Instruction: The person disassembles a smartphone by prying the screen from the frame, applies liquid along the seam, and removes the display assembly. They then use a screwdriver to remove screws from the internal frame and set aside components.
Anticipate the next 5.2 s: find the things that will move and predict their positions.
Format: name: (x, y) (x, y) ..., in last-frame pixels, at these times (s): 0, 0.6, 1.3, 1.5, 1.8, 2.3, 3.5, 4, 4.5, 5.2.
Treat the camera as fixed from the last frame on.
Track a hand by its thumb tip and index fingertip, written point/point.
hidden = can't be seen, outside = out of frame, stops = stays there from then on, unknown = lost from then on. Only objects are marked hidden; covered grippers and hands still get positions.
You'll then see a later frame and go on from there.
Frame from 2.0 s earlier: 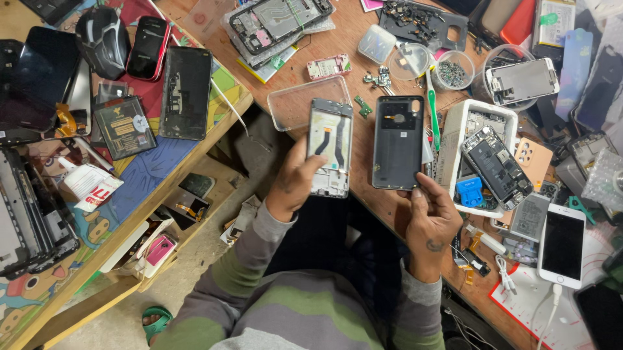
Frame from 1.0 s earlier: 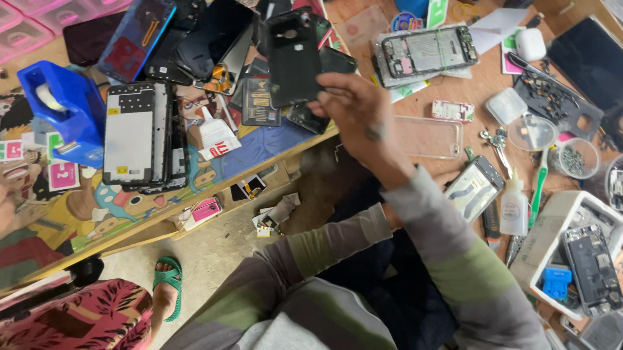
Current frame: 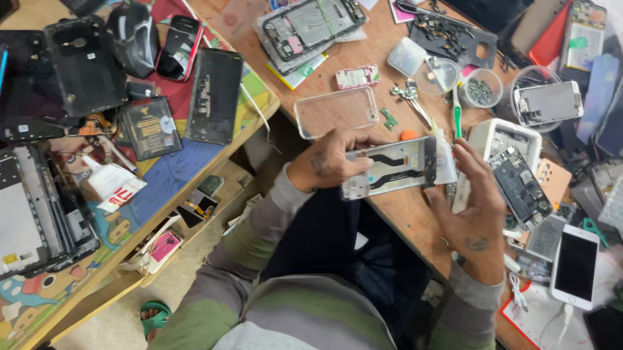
opened smartphone frame with black flex cables: (389, 167) (346, 159) (375, 164) (378, 165) (380, 163) (386, 166) (389, 166) (384, 166) (393, 167) (396, 161)
precision screwdriver with red cap: (449, 192) (449, 192) (437, 183) (446, 176) (472, 164) (439, 206) (441, 206) (438, 207) (449, 206) (464, 206)
left hand: (368, 164)/(390, 147) (347, 158)/(345, 136) (369, 172)/(360, 128) (369, 181)/(363, 140) (369, 192)/(366, 158) (380, 217)/(374, 200) (384, 217)/(378, 201) (382, 217)/(376, 202) (418, 229)/(421, 207) (420, 214)/(428, 196)
right hand: (429, 190)/(456, 146) (387, 201)/(405, 175) (446, 154)/(443, 142) (451, 140)/(454, 134) (490, 158)/(498, 152) (445, 209)/(468, 205) (421, 209)/(469, 207) (421, 214)/(463, 215) (434, 215)/(472, 220) (457, 213)/(496, 215)

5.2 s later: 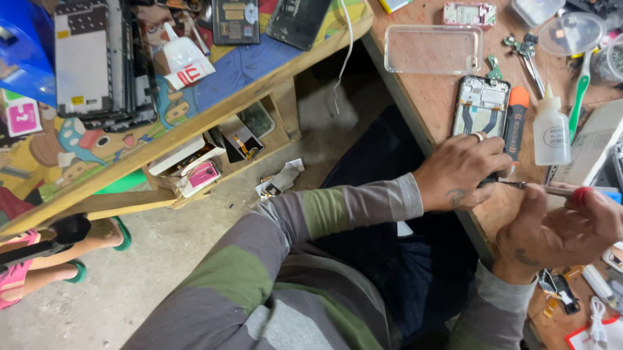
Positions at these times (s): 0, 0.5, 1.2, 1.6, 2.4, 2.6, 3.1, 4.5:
precision screwdriver with red cap: (547, 190) (551, 178) (565, 180) (560, 181) (555, 179) (572, 184) (579, 190) (582, 191)
left hand: (491, 191)/(506, 171) (490, 186)/(515, 160) (499, 183)/(501, 174) (496, 185)/(507, 171) (496, 184)/(503, 172) (502, 186)/(503, 172) (506, 184)/(497, 179) (487, 181)/(497, 159)
right hand: (541, 188)/(592, 194) (536, 182)/(606, 181) (540, 180)/(620, 185) (535, 180)/(609, 183) (535, 181)/(603, 185) (547, 182)/(617, 191) (559, 186)/outside (563, 186)/outside

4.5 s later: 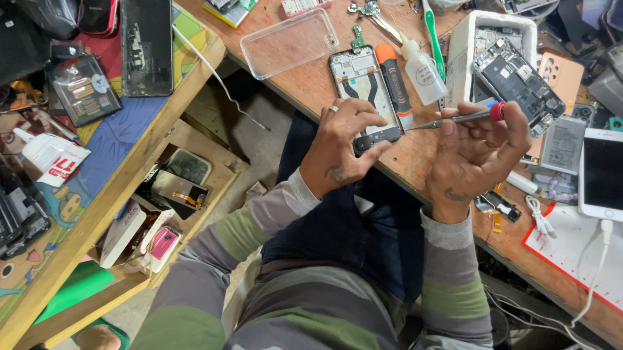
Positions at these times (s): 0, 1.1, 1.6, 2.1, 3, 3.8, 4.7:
precision screwdriver with red cap: (461, 119) (462, 119) (463, 117) (466, 115) (424, 125) (409, 130) (423, 124)
left hand: (382, 144)/(379, 122) (295, 22)/(284, 25) unknown
right hand: (446, 120)/(509, 110) (447, 119)/(506, 111) (448, 121)/(504, 109) (450, 121)/(510, 107) (406, 136)/(448, 114) (401, 139)/(441, 110) (400, 137)/(453, 110)

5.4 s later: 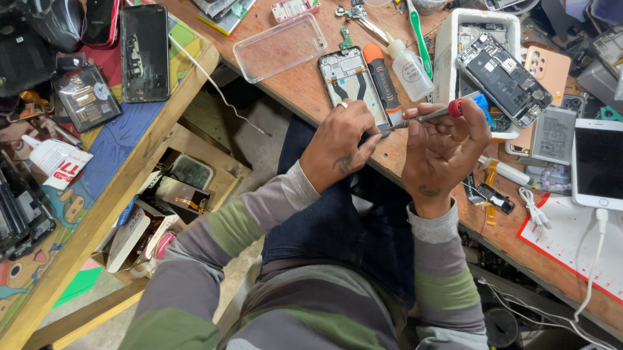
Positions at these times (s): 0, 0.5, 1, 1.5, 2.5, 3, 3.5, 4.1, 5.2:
left hand: (378, 138)/(372, 134) (375, 142)/(377, 135) (368, 142)/(380, 127) (357, 141)/(370, 132) (367, 143)/(371, 137) (370, 142)/(375, 131) (367, 144)/(377, 124) (376, 141)/(378, 123) outside
right hand: (415, 123)/(465, 105) (414, 123)/(466, 106) (414, 122)/(466, 104) (402, 125)/(448, 101) (407, 124)/(452, 101) (411, 123)/(463, 100) (410, 123)/(458, 99) (402, 122)/(446, 98) (413, 119)/(460, 96)

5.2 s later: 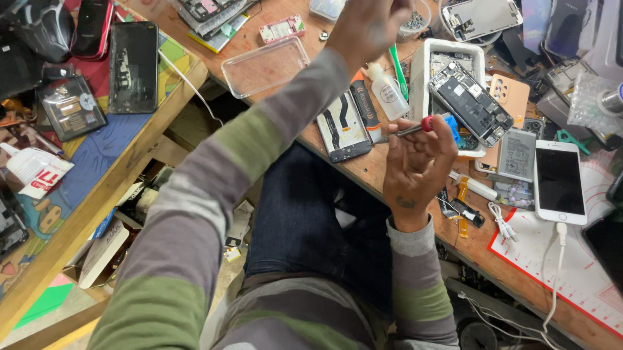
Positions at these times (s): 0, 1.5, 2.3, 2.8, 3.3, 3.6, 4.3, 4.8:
opened smartphone frame with black flex cables: (342, 122) (329, 118) (331, 118) (329, 117) (330, 117) (329, 117) (343, 123) (343, 123)
precision screwdriver with red cap: (409, 130) (371, 134) (375, 139) (375, 134) (394, 127) (393, 129) (425, 129) (395, 131)
left hand: (412, 10)/(402, 4) (350, 162)/(349, 136) (351, 161)/(351, 138) (352, 162)/(352, 137) (352, 160)/(351, 138) (360, 149)/(354, 142) (419, 6)/(417, 2) (339, 141)/(342, 130)
right hand: (393, 138)/(434, 119) (364, 141)/(390, 118) (367, 141)/(393, 123) (360, 141)/(397, 116) (380, 135)/(425, 117) (382, 136)/(427, 118) (409, 135)/(466, 123) (379, 142)/(428, 119)

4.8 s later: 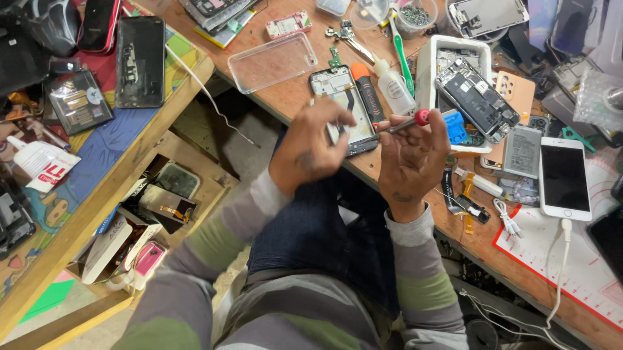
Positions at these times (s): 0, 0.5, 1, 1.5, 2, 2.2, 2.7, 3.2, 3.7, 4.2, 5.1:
opened smartphone frame with black flex cables: (344, 112) (331, 113) (332, 114) (332, 115) (332, 115) (332, 115) (332, 114) (336, 115) (339, 114) stops
precision screwdriver with red cap: (402, 124) (376, 129) (364, 134) (370, 135) (374, 134) (369, 131) (378, 132) (392, 131) stops
left hand: (345, 134)/(348, 123) (346, 161)/(339, 138) (348, 161)/(341, 137) (348, 162)/(341, 139) (349, 162)/(340, 139) (348, 161)/(341, 138) (349, 162)/(341, 139) (352, 148)/(342, 146) (348, 149)/(348, 137) (336, 159)/(350, 139) (346, 152)/(352, 142)
right hand: (385, 136)/(436, 113) (363, 140)/(398, 116) (358, 143)/(385, 120) (360, 145)/(388, 125) (358, 141)/(395, 119) (359, 143)/(393, 120) (363, 139)/(405, 119) (375, 137)/(425, 120) (374, 137)/(422, 120) (373, 139)/(416, 118) (373, 136)/(416, 113)

